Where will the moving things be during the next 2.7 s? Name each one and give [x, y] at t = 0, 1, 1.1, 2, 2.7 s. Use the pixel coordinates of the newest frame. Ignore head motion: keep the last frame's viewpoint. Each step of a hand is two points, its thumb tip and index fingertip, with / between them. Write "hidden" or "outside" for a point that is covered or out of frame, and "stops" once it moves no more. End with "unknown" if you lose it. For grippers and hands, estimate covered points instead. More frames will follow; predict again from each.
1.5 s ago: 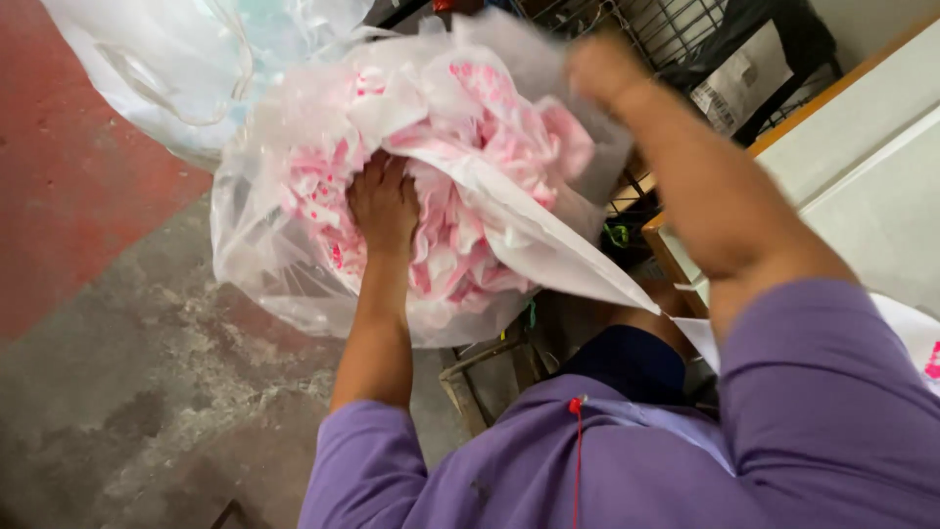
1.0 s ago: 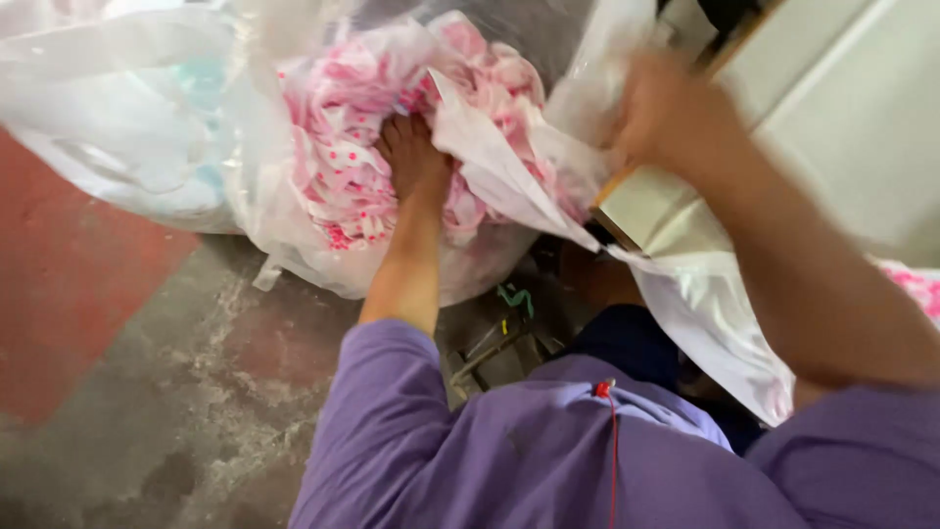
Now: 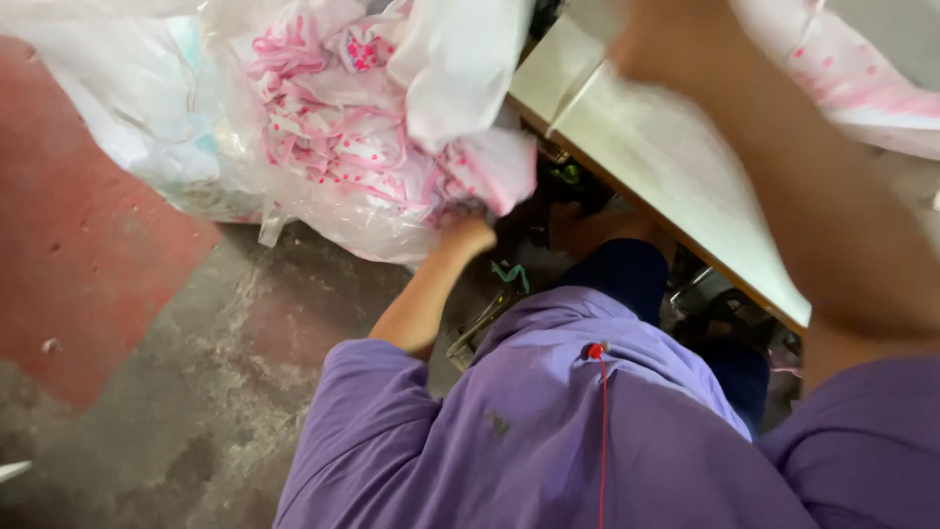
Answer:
clear plastic bag of pink garments: [360, 140] [393, 122] stops
white and pink baby garment: [463, 88] [493, 119] [499, 120] [436, 92] hidden
white baby top with pink flowers: [852, 76] [774, 85] [774, 85] [761, 99] [702, 170]
left hand: [486, 236]/[478, 206] [503, 120]/[485, 82] [489, 116]/[478, 86] [384, 92]/[395, 79] outside
right hand: [615, 54]/[633, 26] [617, 302]/[611, 284] [683, 339]/[679, 319] [732, 362]/[728, 353] [779, 419]/[779, 410]

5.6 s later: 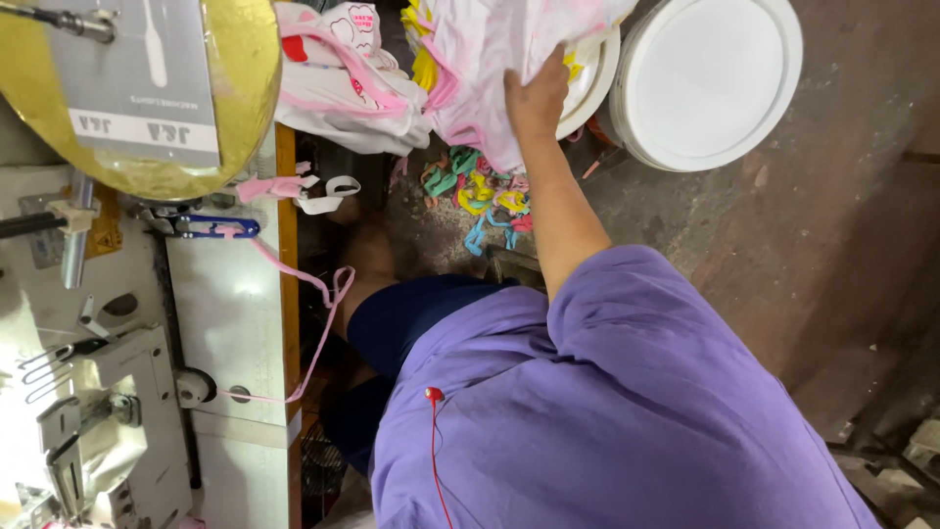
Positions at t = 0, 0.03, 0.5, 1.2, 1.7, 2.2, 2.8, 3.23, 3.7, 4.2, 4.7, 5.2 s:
stack of pink-trimmed baby tops: [499, 62] [500, 61] [484, 69] [528, 65] outside outside outside outside hidden hidden hidden hidden
right hand: [507, 69]/[562, 41] [508, 72]/[564, 43] [476, 92]/[519, 42] [566, 67]/[569, 76] outside outside outside outside outside [96, 524]/[65, 528] [115, 503]/[139, 495] [110, 501]/[135, 499]

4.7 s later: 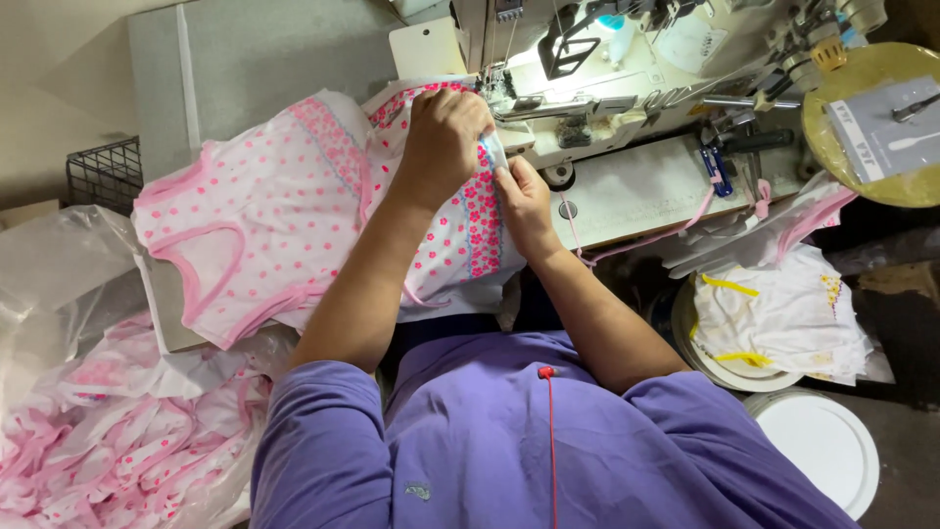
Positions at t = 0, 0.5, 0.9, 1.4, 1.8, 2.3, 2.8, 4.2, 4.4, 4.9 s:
white baby top with pink flowers: [455, 228] [418, 188] [448, 184] [438, 177] [438, 167] [449, 166] [449, 157] [421, 122] [415, 107] [410, 128]
left hand: [474, 127]/[486, 131] [511, 157]/[493, 113] [439, 227]/[443, 215] [396, 169]/[410, 163] [434, 282]/[429, 286] [426, 235]/[430, 224] [420, 201]/[432, 182] [505, 185]/[512, 145] [511, 170]/[514, 139] [457, 232]/[452, 220]
right hand: [497, 170]/[507, 186] [511, 169]/[503, 184] [504, 171]/[501, 180] [501, 179]/[500, 187] [503, 173]/[500, 183] [506, 177]/[505, 190] [508, 166]/[507, 178] [507, 162]/[506, 176] [509, 160]/[516, 183] [525, 173]/[520, 184]

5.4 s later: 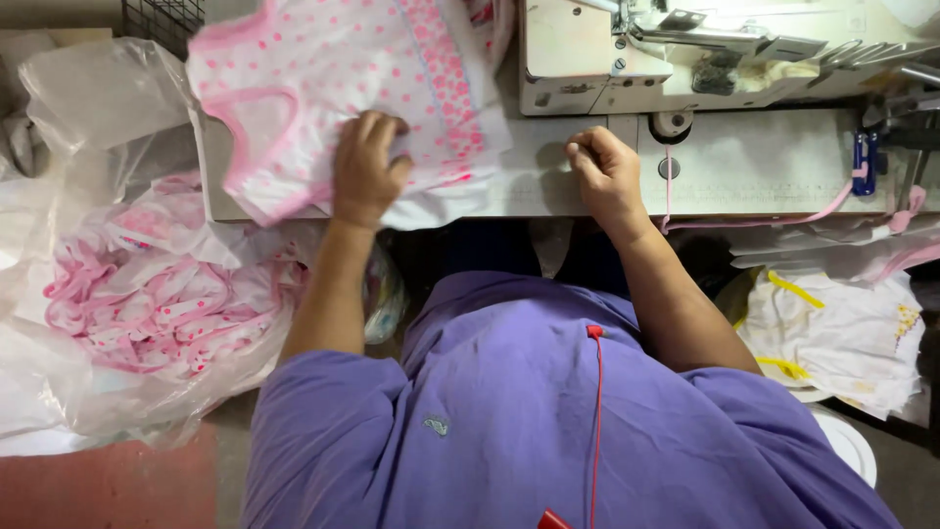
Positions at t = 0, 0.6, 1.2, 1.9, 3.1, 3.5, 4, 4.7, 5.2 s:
white baby top with pink flowers: [345, 103] [329, 108] [495, 317] [560, 166] [581, 117] [562, 110] [562, 69] [574, 72] [593, 51]
left hand: [405, 158]/[406, 133] [455, 149]/[457, 142] [342, 298]/[356, 288] [578, 61]/[615, 52] [515, 151]/[517, 151] [487, 106]/[504, 93] [539, 164]/[548, 140] [527, 165]/[554, 139] [512, 100]/[549, 58]
right hand: [569, 145]/[567, 147] [505, 155]/[490, 106] [667, 234]/[674, 248] [629, 95]/[626, 90] [617, 98]/[609, 109] [614, 101]/[608, 112] [619, 92]/[607, 106] [624, 98]/[617, 110] [620, 100]/[615, 112]

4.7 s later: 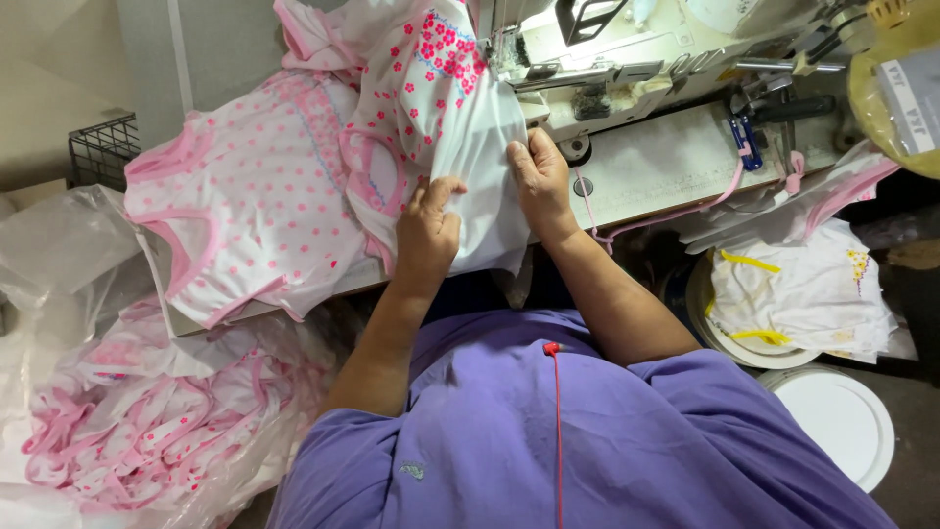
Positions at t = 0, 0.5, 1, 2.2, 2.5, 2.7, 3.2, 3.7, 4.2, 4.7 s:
white baby top with pink flowers: [444, 140] [451, 121] [421, 111] [369, 31] stops
white baby top with pink flowers: [242, 198] [242, 198] [242, 198] [256, 203] [245, 215] [248, 216] [331, 273] [435, 219] [454, 219] [475, 224]
left hand: [446, 217]/[462, 190] [415, 167]/[435, 126] [511, 160]/[518, 119] [395, 240]/[403, 230] [402, 253]/[399, 234] [401, 241]/[398, 239] [289, 336]/[288, 328] [457, 130]/[460, 75] [470, 100]/[473, 97] [496, 86]/[503, 80]
right hand: [515, 141]/[513, 152] [513, 143]/[512, 154] [511, 134]/[520, 161] [489, 174]/[485, 182] [454, 188]/[450, 193] [437, 222]/[413, 204] [461, 204]/[450, 192] [483, 118]/[494, 105] [512, 135]/[511, 128] [509, 138]/[516, 160]

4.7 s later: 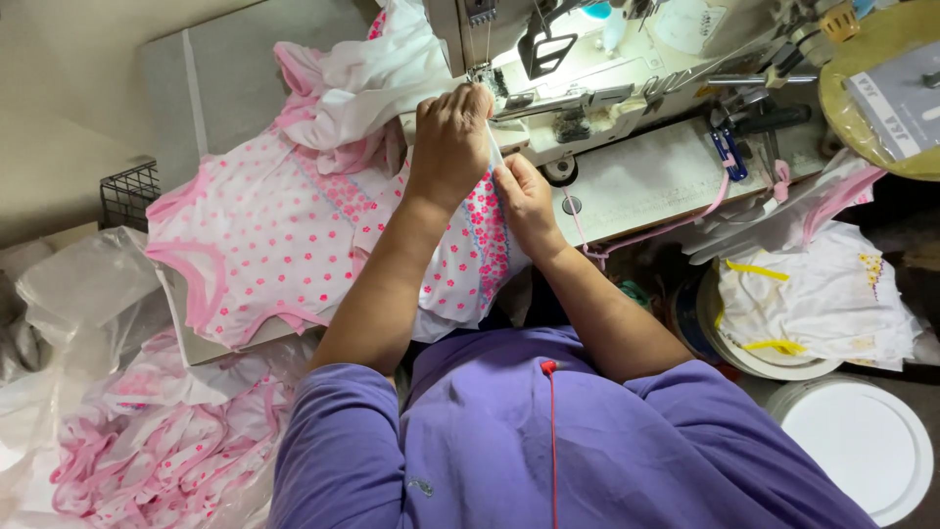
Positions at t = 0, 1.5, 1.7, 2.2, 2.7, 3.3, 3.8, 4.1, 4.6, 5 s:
white baby top with pink flowers: [463, 250] [461, 205] [454, 206] [439, 193] [434, 165] [442, 169] [448, 163] [446, 145] [419, 114] [409, 113]
left hand: [480, 121]/[486, 115] [473, 208]/[466, 189] [427, 238]/[431, 228] [384, 180]/[390, 164] [459, 252]/[462, 242] [450, 240]/[461, 217] [422, 174]/[432, 147] [404, 124]/[410, 103] [497, 170]/[499, 138] [452, 220]/[461, 211]
right hand: [498, 166]/[506, 186] [507, 177]/[505, 187] [506, 176]/[506, 187] [501, 183]/[504, 193] [505, 168]/[506, 183] [509, 164]/[510, 178] [507, 164]/[506, 179] [501, 166]/[509, 183] [501, 158]/[512, 185] [518, 171]/[516, 183]

